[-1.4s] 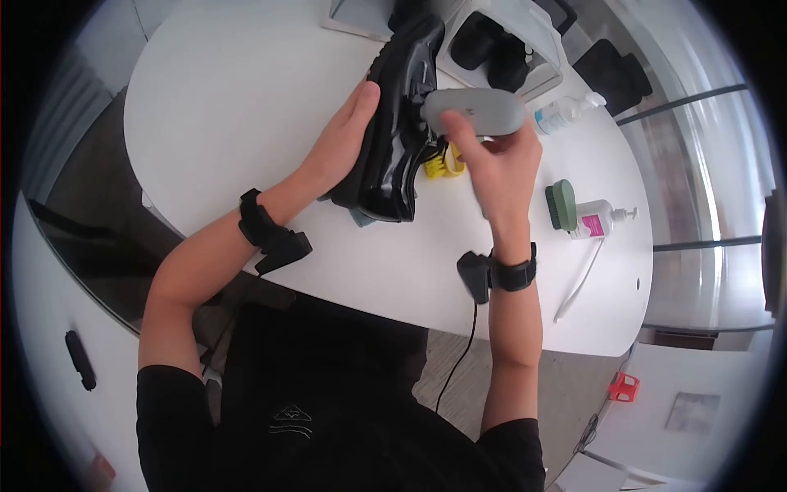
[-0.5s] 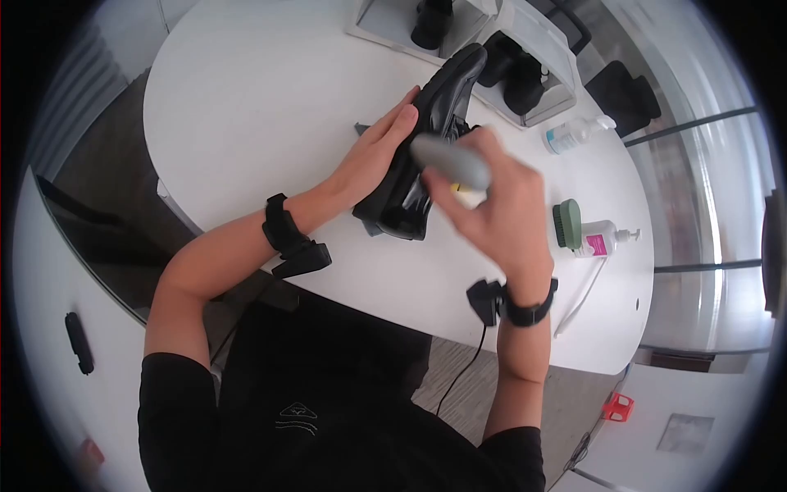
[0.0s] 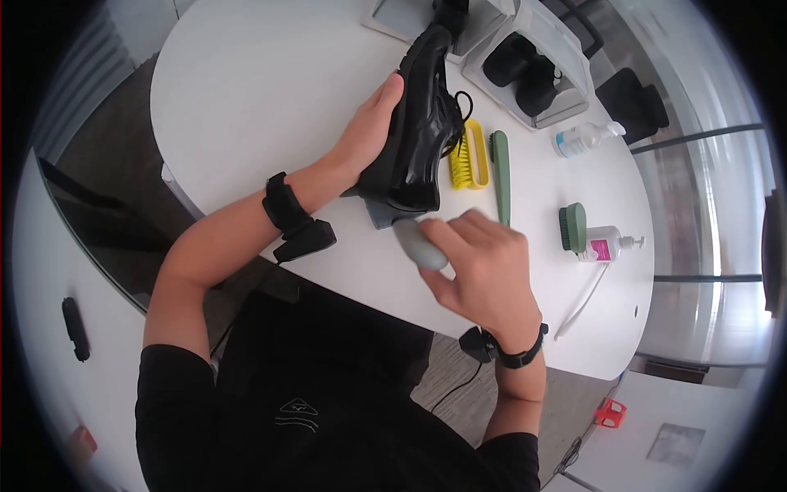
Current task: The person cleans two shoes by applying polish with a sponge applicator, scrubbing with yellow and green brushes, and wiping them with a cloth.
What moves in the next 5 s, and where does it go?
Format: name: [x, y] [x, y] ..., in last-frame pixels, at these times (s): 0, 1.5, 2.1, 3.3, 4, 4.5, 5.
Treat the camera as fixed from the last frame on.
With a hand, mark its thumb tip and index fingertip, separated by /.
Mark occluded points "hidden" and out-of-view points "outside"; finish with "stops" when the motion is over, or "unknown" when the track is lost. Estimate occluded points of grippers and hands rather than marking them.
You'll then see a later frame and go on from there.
glossy black leather shoe: [419, 125] [409, 126] [393, 93] [408, 2] stops
gray shoe polish applicator: [419, 244] [525, 205] stops
left hand: [393, 78]/[410, 92] [414, 88]/[443, 117] [362, 54]/[413, 79] [423, 126]/[434, 135] [510, 83]/[520, 88] [511, 130]/[509, 122] [517, 137]/[520, 148]
right hand: [434, 256]/[432, 233] [544, 191]/[553, 182] [403, 158]/[418, 123] [470, 76]/[471, 66] [354, 232]/[372, 228] [349, 242]/[374, 247] [353, 242]/[371, 239]

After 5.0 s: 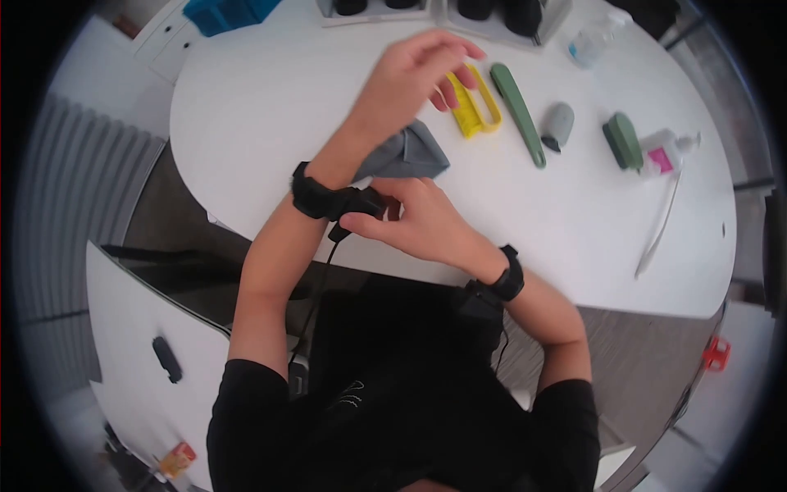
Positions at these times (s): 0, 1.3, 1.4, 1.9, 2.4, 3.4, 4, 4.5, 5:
matte black lace-up shoe: [523, 16] [523, 16] [523, 16] [523, 16] [520, 10] [397, 66] [413, 86] [451, 144] [467, 136]
gray cloth: [407, 153] [407, 153] [407, 153] [407, 153] [407, 153] [407, 153] [494, 145] [474, 83] [552, 55]
left hand: [465, 58]/[484, 67] [530, 171]/[539, 173] [528, 168]/[537, 172] [529, 147]/[532, 151] [416, 145]/[407, 138] [366, 49]/[424, 64] [399, 88]/[411, 88] [455, 161]/[454, 113] [452, 172]/[455, 121]
right hand: [349, 222]/[377, 214] [478, 7]/[474, 4] [485, 5]/[474, 4] [463, 18]/[462, 12] [524, 18]/outside [416, 166]/[435, 118] [500, 135]/[497, 117] [484, 120]/[476, 87] [568, 75]/[559, 52]

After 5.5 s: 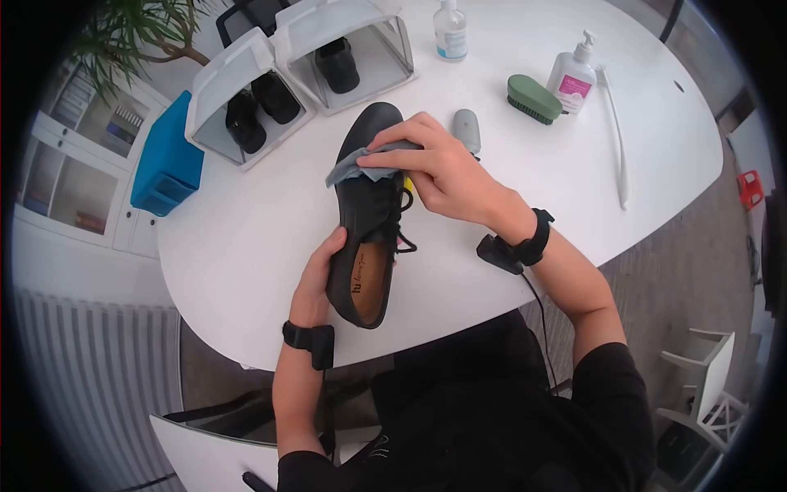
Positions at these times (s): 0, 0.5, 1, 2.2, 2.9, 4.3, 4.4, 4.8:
matte black lace-up shoe: [368, 215] [390, 213] [379, 217] [333, 204] [329, 200] [271, 215] [291, 209] [343, 216]
gray cloth: [365, 164] [405, 99] [409, 91] [349, 220] [343, 198] [322, 228] stops
long-handled green brush: [434, 161] [434, 161] [434, 161] [434, 161] [434, 161] [410, 147] [414, 147] [407, 115]
left hand: [340, 222]/[381, 222] [346, 218]/[402, 220] [373, 230]/[392, 232] [346, 219]/[344, 195] [308, 207]/[330, 186] [243, 214]/[296, 184] [259, 211]/[319, 188] [346, 222]/[344, 198]
right hand: [415, 168]/[359, 155] [440, 133]/[416, 100] [435, 117]/[410, 91] [358, 236]/[336, 214] [332, 207]/[314, 198] [426, 162]/[415, 138] [427, 171]/[423, 141] [433, 135]/[422, 111]

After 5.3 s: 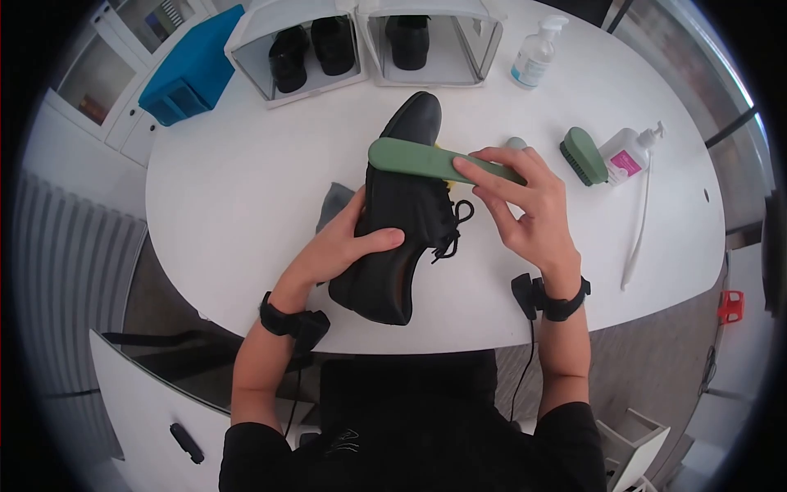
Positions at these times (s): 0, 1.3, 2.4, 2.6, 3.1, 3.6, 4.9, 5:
matte black lace-up shoe: [396, 212] [393, 208] [386, 206] [379, 199] [378, 200] [362, 189] [351, 189] [346, 187]
long-handled green brush: [443, 165] [469, 145] [497, 128] [487, 129] [482, 126] [435, 163] [476, 123] [442, 158]
left hand: [403, 233]/[387, 185] [374, 230]/[383, 198] [327, 177]/[410, 209] [329, 167]/[409, 201] [356, 188]/[405, 215] [366, 198]/[394, 200] [337, 191]/[379, 200] [335, 190]/[377, 196]
right hand: [485, 189]/[460, 163] [494, 178]/[484, 146] [505, 164]/[504, 126] [504, 167]/[506, 122] [494, 163]/[492, 132] [458, 199]/[448, 152] [490, 162]/[491, 134] [476, 180]/[469, 147]

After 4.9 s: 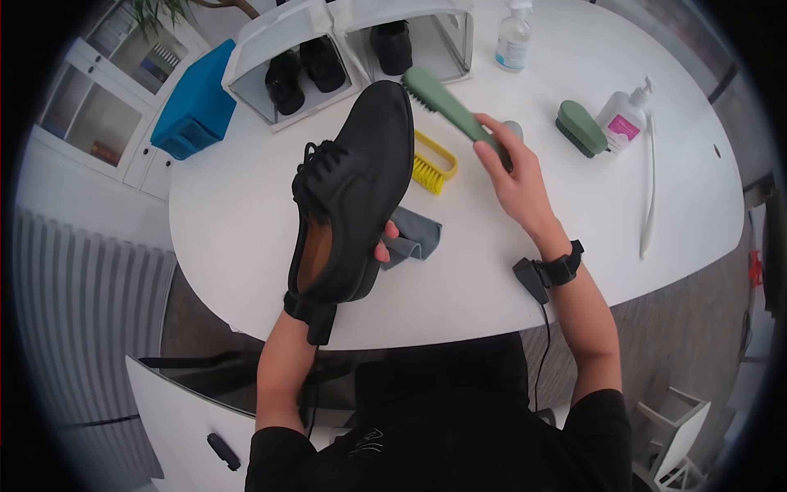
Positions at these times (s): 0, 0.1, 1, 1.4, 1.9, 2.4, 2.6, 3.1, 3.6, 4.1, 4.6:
matte black lace-up shoe: [350, 193] [346, 192] [342, 191] [341, 191] [333, 191] [320, 195] [321, 193] [319, 191] [328, 193] [341, 197] [331, 165]
long-handled green brush: [455, 113] [425, 151] [377, 197] [421, 142] [433, 134] [415, 143] [377, 223] [362, 250] [359, 231] [377, 186] [377, 256]
left hand: [337, 197]/[379, 200] [335, 196]/[376, 197] [324, 194]/[369, 184] [337, 195]/[370, 181] [327, 189]/[366, 183] [310, 190]/[353, 185] [330, 193]/[355, 183] [340, 202]/[355, 190] [350, 203]/[355, 187] [336, 202]/[367, 185] [291, 147]/[344, 133]
right hand: [476, 147]/[473, 121] [462, 166]/[451, 137] [420, 213]/[405, 181] [442, 175]/[442, 149] [450, 168]/[449, 147] [436, 179]/[436, 166] [417, 223]/[410, 207] [402, 252]/[400, 237] [395, 249]/[396, 236] [425, 195]/[424, 195] [422, 255]/[420, 229]

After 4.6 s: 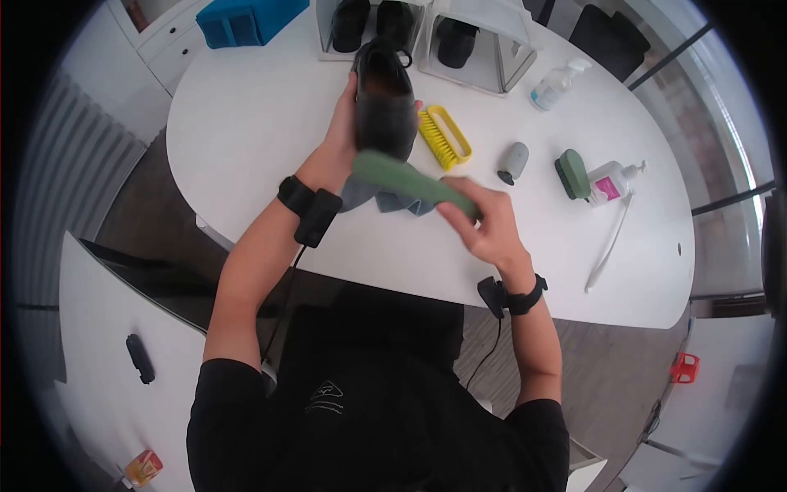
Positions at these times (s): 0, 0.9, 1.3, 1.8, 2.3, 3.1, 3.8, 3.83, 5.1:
matte black lace-up shoe: [385, 105] [416, 93] [412, 99] [393, 99] [384, 104] [418, 158] [421, 177] [420, 174] [406, 160]
long-handled green brush: [413, 183] [462, 91] [447, 91] [434, 163] [485, 124] [493, 126] [503, 128] stops
yellow scrub brush: [444, 137] [444, 137] [444, 137] [444, 137] [444, 137] [518, 119] [532, 127] [536, 123] [478, 134]
left hand: [361, 75]/[409, 86] [383, 61]/[419, 87] [383, 73]/[405, 89] [362, 79]/[395, 103] [351, 79]/[393, 107] [424, 159]/[418, 136] [414, 181]/[421, 171] [411, 171]/[423, 169] [380, 117]/[436, 165]
right hand: [443, 200]/[446, 181] [473, 130]/[477, 126] [466, 118]/[471, 118] [462, 185]/[463, 170] [476, 135]/[490, 129] [512, 142]/[534, 116] [523, 142]/[541, 115] [523, 142]/[543, 113] [474, 148]/[501, 124]

